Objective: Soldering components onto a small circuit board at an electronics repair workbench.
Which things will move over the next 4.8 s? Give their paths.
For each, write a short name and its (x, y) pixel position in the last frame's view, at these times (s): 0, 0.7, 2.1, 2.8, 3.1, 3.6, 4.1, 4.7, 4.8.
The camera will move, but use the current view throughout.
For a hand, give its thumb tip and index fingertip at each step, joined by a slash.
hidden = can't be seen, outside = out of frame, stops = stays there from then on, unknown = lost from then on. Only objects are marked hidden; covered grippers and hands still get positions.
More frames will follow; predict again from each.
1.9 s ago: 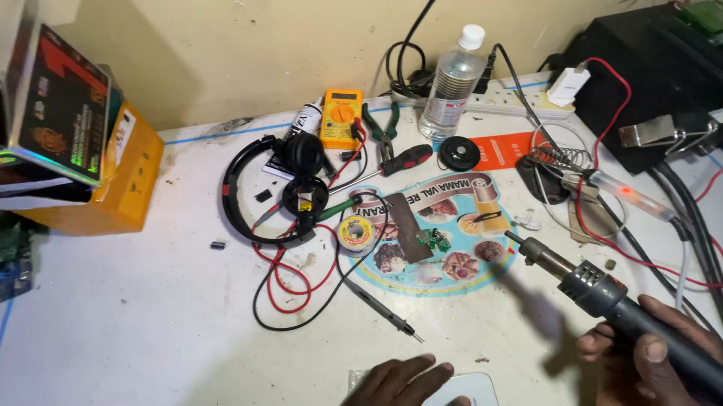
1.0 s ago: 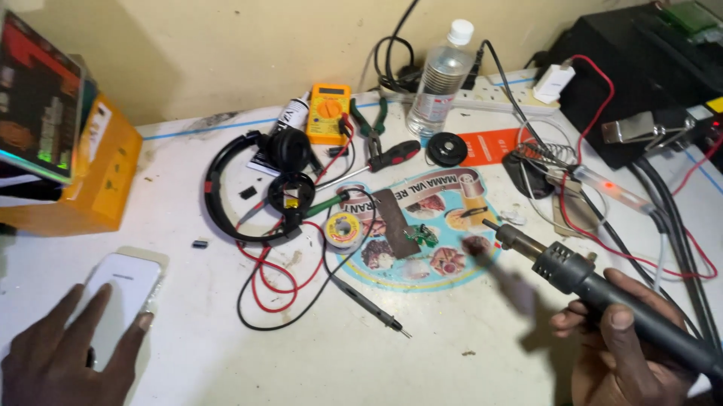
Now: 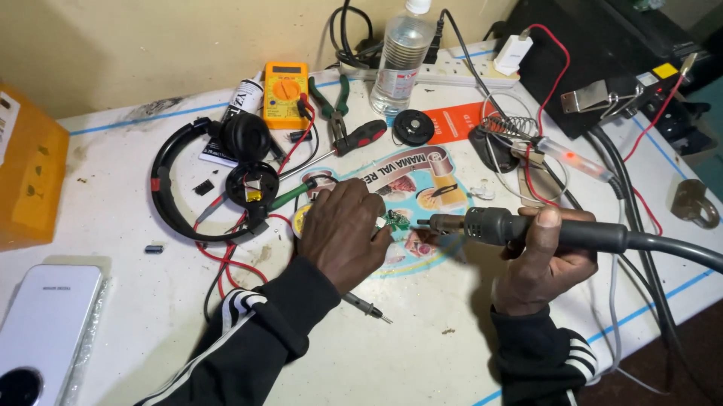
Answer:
black hot air gun: (525, 230) (494, 188) (489, 197) (497, 196) (490, 194) stops
left hand: (383, 228)/(377, 217) (399, 229)/(380, 223) (384, 238)/(388, 237) stops
right hand: (550, 207)/(536, 217) (507, 155)/(497, 172) (509, 163)/(497, 180) (514, 164)/(501, 179) (510, 162)/(499, 178) (504, 164)/(494, 180) stops

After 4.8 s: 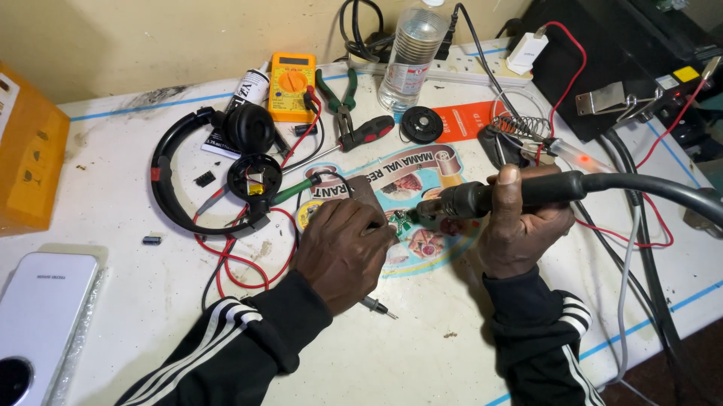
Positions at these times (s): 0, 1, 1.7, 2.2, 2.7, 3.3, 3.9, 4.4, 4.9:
black hot air gun: (495, 197) (491, 171) (495, 172) (496, 174) (502, 174) (507, 175) (510, 174) (520, 173) (518, 173)
gray multimeter probe: (375, 306) (375, 306) (369, 301) (353, 247) (350, 216) (374, 222) (373, 211) (375, 216) (388, 220)
small green circuit board: (401, 223) (406, 222) (424, 220) stops
solder wire spool: (307, 214) (307, 214) (307, 214) hidden hidden hidden hidden hidden (312, 248)
thin green screwdriver: (293, 191) (293, 191) (293, 191) (292, 202) (292, 208) (291, 215) stops
left hand: (389, 238)/(391, 238) (393, 244)/(402, 237) (341, 300)/(353, 296) (354, 249)/(366, 234) (337, 247)/(359, 206) (392, 227)/(396, 200) (384, 215)/(386, 192) (388, 217)/(396, 212) (403, 220)/(401, 216)
right hand: (513, 166)/(503, 182) (488, 136)/(483, 161) (498, 141)/(500, 166) (500, 141)/(502, 166) (509, 140)/(506, 169) (518, 142)/(511, 173) (526, 140)/(519, 171) (544, 138)/(532, 171) (540, 140)/(523, 173)

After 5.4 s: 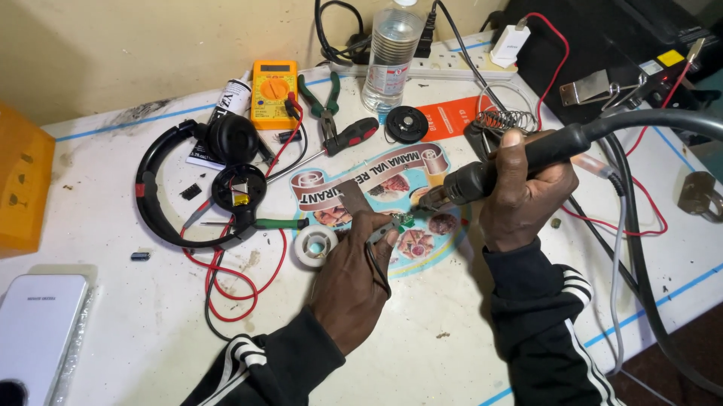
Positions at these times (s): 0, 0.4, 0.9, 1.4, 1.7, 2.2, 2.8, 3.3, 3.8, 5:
black hot air gun: (498, 169) (493, 170) (492, 173) (487, 174) (486, 175) (486, 175) (484, 176) (486, 176) (493, 173) (501, 173)
small green circuit board: (404, 221) (404, 221) (404, 221) (404, 221) (404, 221) (404, 221) (404, 221) (404, 221) (400, 225) (410, 238)
right hand: (516, 135)/(507, 170) (508, 138)/(503, 174) (499, 140)/(498, 171) (494, 140)/(494, 170) (493, 141)/(490, 173) (494, 141)/(491, 171) (492, 143)/(491, 171) (497, 138)/(489, 163) (506, 135)/(498, 157) (517, 134)/(508, 160)

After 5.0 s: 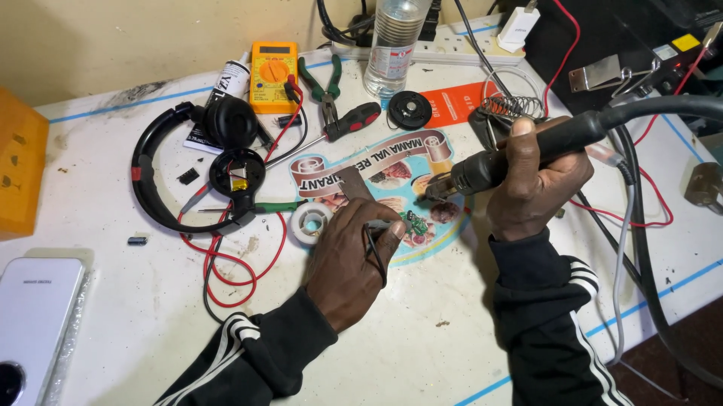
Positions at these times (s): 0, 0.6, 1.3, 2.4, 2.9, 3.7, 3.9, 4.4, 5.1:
black hot air gun: (508, 160) (519, 159) (520, 159) (708, 75) (638, 74) (633, 88) stops
gray multimeter probe: (378, 226) (378, 230) (374, 239) (370, 257) stops
small green circuit board: (415, 224) (417, 240) (413, 259) stops
left hand: (398, 220)/(399, 222) (396, 223)/(398, 234) (382, 232)/(383, 246) (377, 257)/(386, 233) (367, 241)/(382, 236) (362, 242)/(383, 236) (358, 245)/(385, 233) (348, 251)/(383, 241) (357, 250)/(376, 240)
right hand: (527, 119)/(516, 146) (534, 116)/(522, 145) (535, 117)/(524, 144) (720, 108)/outside (659, 108)/(598, 119) (683, 91)/(648, 108) (679, 92)/(645, 111) (663, 130)/(654, 150) (501, 222)/(498, 219)

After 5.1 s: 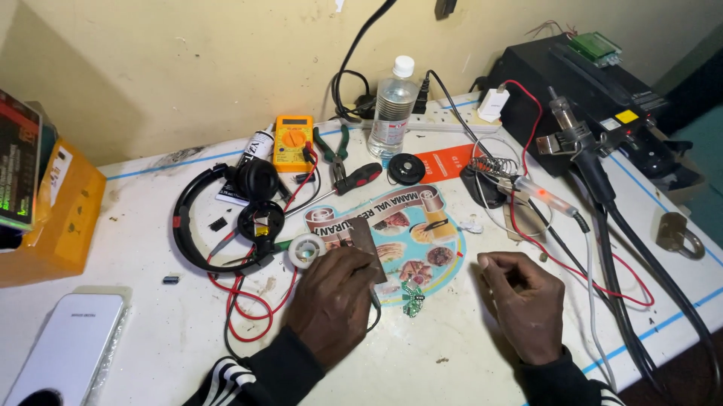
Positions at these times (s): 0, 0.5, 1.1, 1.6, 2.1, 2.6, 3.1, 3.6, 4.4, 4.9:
clear-handled soldering iron: (537, 192) (542, 197) (507, 283) (408, 301) (411, 316) (499, 259) (461, 257) (464, 227) (462, 227) (488, 213)
gray multimeter probe: (373, 295) (343, 250) stops
brown sandpaper strip: (364, 240) (364, 240) (360, 231) (375, 251) (375, 248) (376, 253) (375, 254) (377, 249) (376, 253) (382, 238)
left hand: (362, 283)/(378, 274) (388, 303)/(390, 292) (388, 269)/(373, 261) (373, 288)/(370, 286) (370, 288)/(371, 280) (374, 292)/(371, 285) (375, 291)/(373, 293) (368, 292)/(375, 286) (365, 289)/(373, 289) (388, 303)/(388, 303)
right hand: (485, 261)/(483, 259) (545, 197)/(547, 178) (492, 265)/(518, 286) (393, 307)/(405, 294) (400, 308)/(407, 315) (499, 233)/(492, 271) (445, 253)/(447, 247) (446, 230)/(453, 228) (444, 214)/(459, 226) (493, 195)/(490, 203)

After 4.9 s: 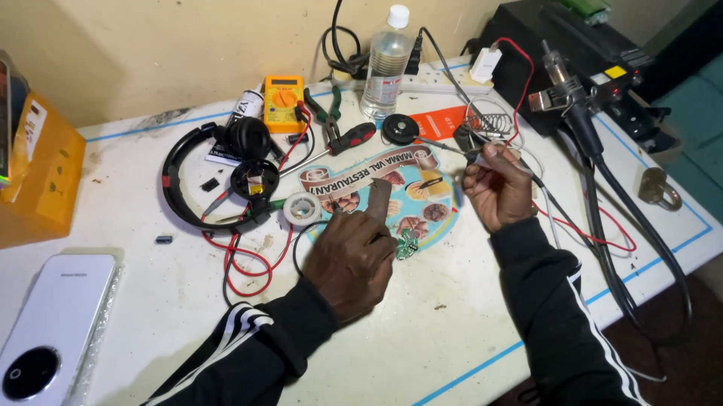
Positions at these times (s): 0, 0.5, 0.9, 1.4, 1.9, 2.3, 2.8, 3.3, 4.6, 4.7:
clear-handled soldering iron: (486, 161) (475, 159) (475, 155) (487, 157) (465, 163) (458, 162) (429, 202) (495, 208) (465, 262) (465, 261)
small green circuit board: (407, 242) (407, 242) (407, 242) (407, 242) (408, 242) (408, 237) (407, 232) (408, 228) (400, 217) (400, 218)
left hand: (389, 253)/(388, 253) (401, 252)/(394, 247) (391, 230)/(396, 226) (367, 216)/(383, 211) (402, 246)/(401, 250) (399, 235)/(394, 241) (403, 242)/(397, 236) (398, 226)/(404, 208) (390, 213)/(395, 206) (392, 215)/(396, 207)
right hand: (489, 147)/(486, 156) (479, 150)/(477, 153) (481, 147)/(475, 149) (494, 145)/(483, 145) (483, 142)/(455, 147) (470, 151)/(452, 149) (411, 231)/(403, 195) (495, 212)/(504, 198) (450, 262)/(465, 255) (451, 263)/(467, 254)

